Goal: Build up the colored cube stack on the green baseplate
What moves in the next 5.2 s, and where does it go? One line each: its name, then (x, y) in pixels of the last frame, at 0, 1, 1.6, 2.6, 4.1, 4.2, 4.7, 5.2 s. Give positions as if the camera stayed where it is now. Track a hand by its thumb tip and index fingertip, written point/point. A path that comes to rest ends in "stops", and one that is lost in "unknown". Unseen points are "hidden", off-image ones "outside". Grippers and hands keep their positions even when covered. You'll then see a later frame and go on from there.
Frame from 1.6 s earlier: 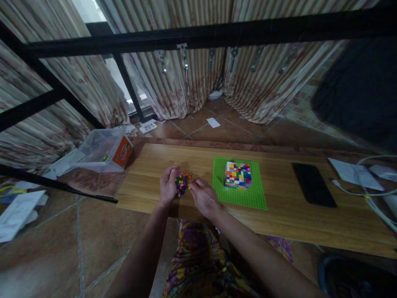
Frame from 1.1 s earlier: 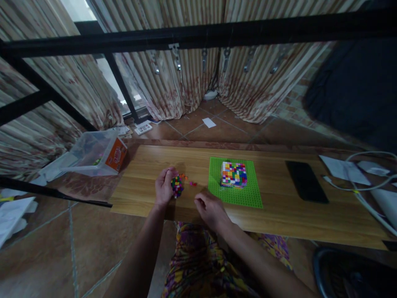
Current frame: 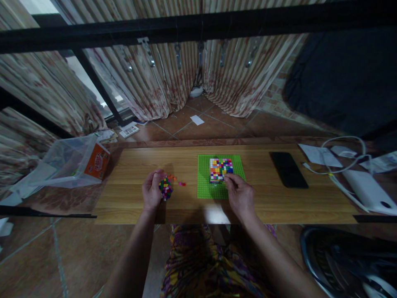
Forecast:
left hand: (158, 174)/(162, 172) (157, 174)/(162, 172) (157, 174)/(162, 172) (150, 175)/(159, 172) (154, 174)/(161, 172) stops
right hand: (227, 178)/(223, 177) (226, 178)/(226, 177) (226, 175)/(228, 181) (166, 204)/(164, 202) (228, 179)/(227, 177) (228, 179)/(227, 178) (228, 180)/(226, 180) (231, 183)/(228, 179)

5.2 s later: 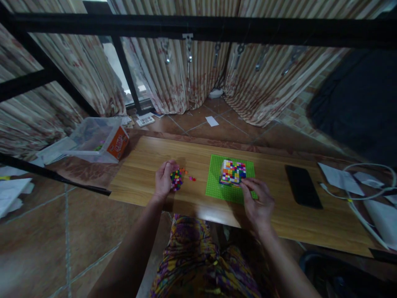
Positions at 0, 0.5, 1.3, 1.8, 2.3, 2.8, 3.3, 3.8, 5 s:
small purple brick: hidden hidden hidden (197, 187) (185, 184) (203, 186) (246, 186) (244, 181) (249, 180)
right hand: (245, 186)/(242, 181) (182, 195)/(178, 195) (194, 190)/(188, 185) (199, 188)/(195, 187) (186, 185)/(181, 186) (203, 189)/(202, 186) (246, 187)/(245, 185) (246, 183)/(242, 182) (252, 181)/(250, 180)

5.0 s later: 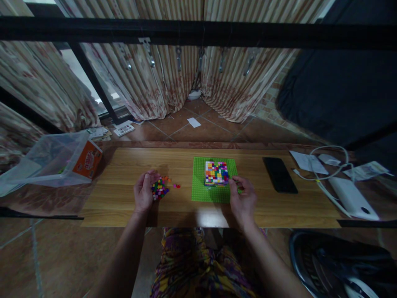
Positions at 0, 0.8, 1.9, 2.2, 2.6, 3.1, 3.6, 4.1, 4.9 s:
small white brick: hidden hidden hidden hidden (177, 202) (227, 181) (224, 181) (226, 182) hidden
right hand: (232, 180)/(231, 179) (223, 177)/(226, 172) (157, 203)/(152, 204) (156, 201)/(154, 204) (179, 203)/(175, 204) (230, 184)/(227, 182) (226, 183)/(225, 182) (227, 184)/(224, 183) (172, 203)/(167, 202)

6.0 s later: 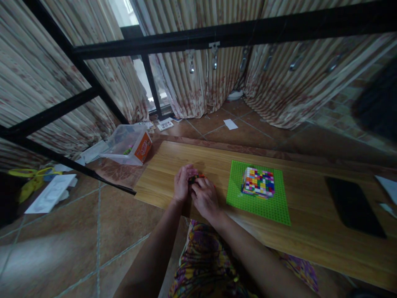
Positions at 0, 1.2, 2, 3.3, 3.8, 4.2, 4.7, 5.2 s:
black smartphone: (354, 205) (354, 205) (354, 205) (354, 205) (354, 205) (354, 205) (354, 205) (349, 195)
small toy brick: hidden (199, 185) (277, 192) hidden hidden hidden hidden hidden
left hand: (184, 167)/(192, 167) (183, 166)/(192, 166) (190, 167)/(194, 166) (191, 168)/(194, 167) (189, 169)/(193, 167) (214, 186)/(211, 171) (209, 180)/(210, 176) (209, 180)/(207, 174)
right hand: (193, 191)/(191, 192) (199, 190)/(197, 192) (281, 194)/(274, 194) (282, 190)/(272, 193) (273, 188)/(272, 190) (278, 189)/(271, 191) (348, 201)/(373, 207) (331, 195)/(371, 202)

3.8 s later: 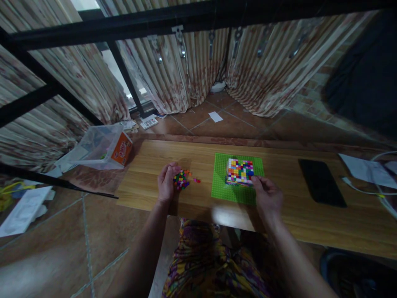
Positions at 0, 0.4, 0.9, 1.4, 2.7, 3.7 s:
black smartphone: (321, 182) (321, 182) (321, 182) (318, 174) (302, 201) (302, 204)
left hand: (170, 168)/(175, 165) (198, 182)/(194, 167) (193, 176)/(194, 172) (193, 176)/(192, 171) (193, 174)/(190, 170) (191, 169)/(188, 167)
right hand: (252, 177)/(252, 179) (256, 177)/(251, 179) (316, 180)/(335, 183) (303, 177)/(334, 178) (288, 210)/(323, 199) (341, 208)/(330, 197)

